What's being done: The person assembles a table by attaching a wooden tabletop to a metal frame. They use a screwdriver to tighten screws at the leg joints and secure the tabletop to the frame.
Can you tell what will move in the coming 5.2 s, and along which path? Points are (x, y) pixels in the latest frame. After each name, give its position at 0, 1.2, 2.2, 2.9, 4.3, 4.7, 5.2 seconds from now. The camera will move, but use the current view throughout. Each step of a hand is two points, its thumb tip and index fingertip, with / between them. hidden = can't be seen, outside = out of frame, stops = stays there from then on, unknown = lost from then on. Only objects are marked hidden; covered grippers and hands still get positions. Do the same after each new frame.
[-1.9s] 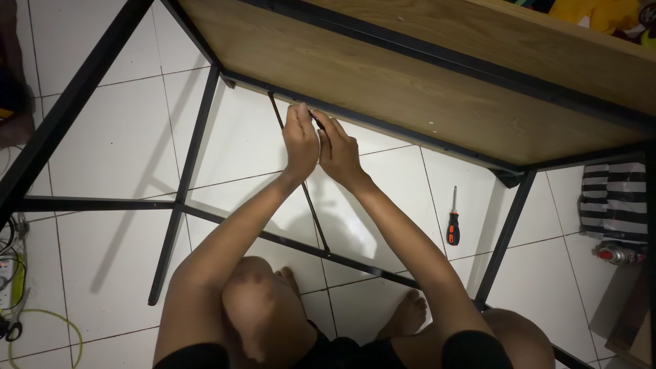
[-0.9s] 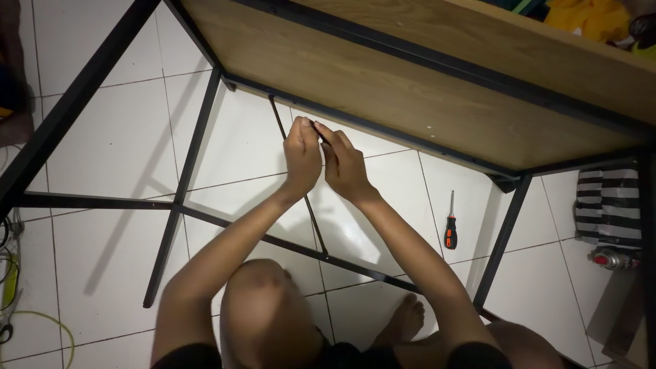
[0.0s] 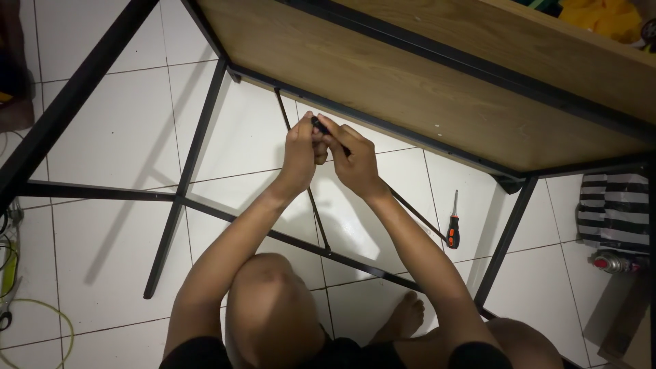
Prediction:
thin black metal brace rod: (383, 183) (394, 180) (384, 202) (384, 196) (401, 184) (402, 180) (396, 186)
left hand: (307, 114)/(309, 134) (303, 116)/(301, 135) (331, 128)/(327, 127) (314, 124)/(328, 134) (323, 125)/(326, 144) (335, 131)/(321, 156) (334, 137)/(321, 155)
right hand: (327, 137)/(322, 113) (327, 139)/(311, 115) (340, 144)/(335, 123) (335, 142)/(329, 119) (334, 140)/(342, 142) (338, 147)/(351, 153) (338, 147)/(349, 154)

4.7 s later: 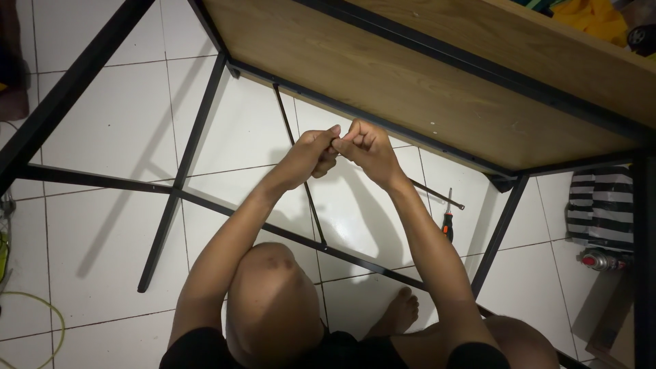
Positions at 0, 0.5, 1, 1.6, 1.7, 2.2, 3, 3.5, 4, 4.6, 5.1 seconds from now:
thin black metal brace rod: (402, 176) (397, 178) (382, 188) (412, 200) (416, 202) (425, 168) hidden hidden (384, 169) (400, 180) (377, 172)
small black screw: hidden hidden hidden hidden hidden hidden hidden hidden hidden (326, 142) (327, 128)
left hand: (336, 127)/(322, 151) (335, 133)/(322, 150) (324, 127)/(326, 153) (325, 127)/(320, 145) (326, 130)/(317, 147) (320, 132)/(312, 152) (314, 122)/(327, 132) (322, 117)/(325, 123) (321, 128)/(322, 124) (325, 144)/(323, 141) (322, 127)/(324, 132)
right hand: (339, 143)/(351, 149) (339, 142)/(349, 150) (337, 137)/(352, 147) (333, 131)/(345, 143) (330, 133)/(343, 143) (325, 143)/(339, 148) (328, 142)/(330, 127) (333, 134)/(331, 123) (333, 140)/(331, 129) (334, 149)/(335, 149) (338, 144)/(337, 130)

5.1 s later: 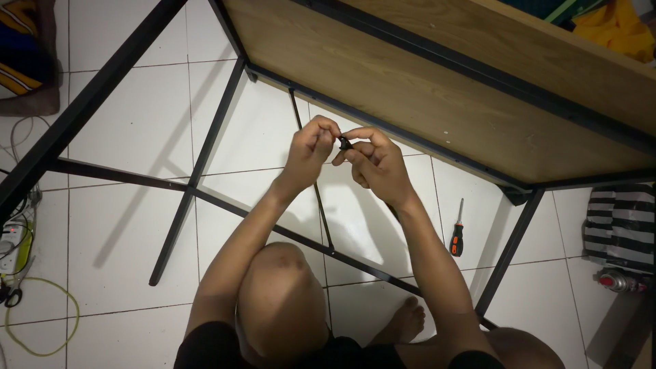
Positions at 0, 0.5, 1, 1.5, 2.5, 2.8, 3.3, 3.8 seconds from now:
thin black metal brace rod: (392, 210) (395, 209) (393, 211) (371, 214) (378, 202) (362, 208) stops
small black screw: (340, 137) hidden hidden hidden hidden (299, 145) (329, 145) (346, 162)
small black screw: hidden hidden hidden hidden hidden (352, 162) (345, 146) (358, 159)
left hand: (336, 136)/(336, 140) (347, 141)/(345, 148) (345, 139)/(346, 141) (345, 134)/(343, 135) (291, 152)/(296, 146) (297, 147)/(297, 141) (324, 148)/(326, 140) (342, 161)/(344, 160)
right hand: (350, 152)/(350, 139) (345, 145)/(356, 146) (347, 146)/(343, 155) (351, 145)/(340, 154) (353, 172)/(349, 164) (348, 165)/(352, 159) (344, 153)/(343, 142) (356, 162)/(357, 152)

